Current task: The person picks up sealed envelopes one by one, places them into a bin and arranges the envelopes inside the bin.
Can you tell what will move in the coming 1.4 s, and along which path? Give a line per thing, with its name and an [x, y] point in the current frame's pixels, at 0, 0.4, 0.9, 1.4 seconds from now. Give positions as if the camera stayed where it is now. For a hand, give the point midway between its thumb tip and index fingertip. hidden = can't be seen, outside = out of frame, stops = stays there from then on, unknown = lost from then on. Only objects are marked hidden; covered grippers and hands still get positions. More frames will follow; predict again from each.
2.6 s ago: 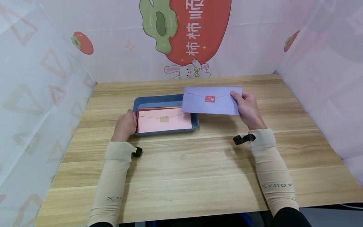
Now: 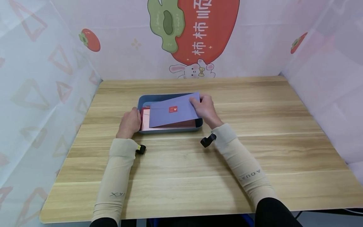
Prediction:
lavender envelope with red sticker: [174, 111] [171, 113] [168, 115] [170, 119]

